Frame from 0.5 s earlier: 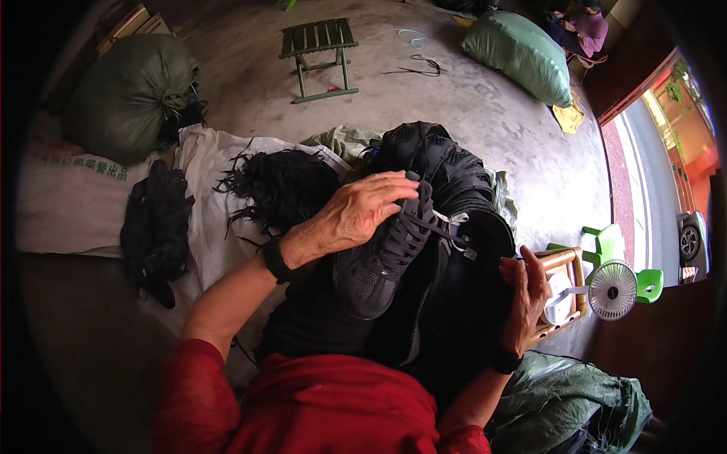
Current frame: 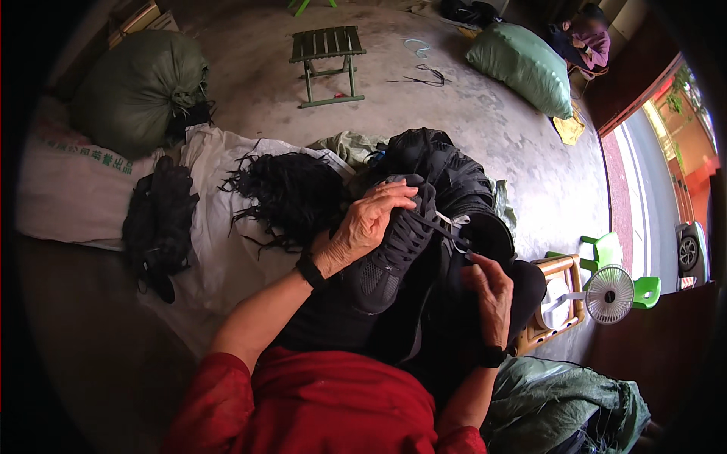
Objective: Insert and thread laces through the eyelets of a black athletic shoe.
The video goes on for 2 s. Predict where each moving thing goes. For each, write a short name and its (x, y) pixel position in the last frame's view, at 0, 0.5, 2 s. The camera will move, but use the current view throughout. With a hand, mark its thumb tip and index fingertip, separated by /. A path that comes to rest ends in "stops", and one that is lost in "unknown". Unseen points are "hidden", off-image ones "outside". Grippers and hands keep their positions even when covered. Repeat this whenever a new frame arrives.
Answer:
black shoelace: (441, 233) (439, 233) (420, 225)
left hand: (389, 205)/(410, 204) (388, 221)/(415, 198) (377, 217)/(401, 189)
right hand: (475, 266)/(471, 257) (459, 271)/(456, 263) (430, 247)/(433, 231)

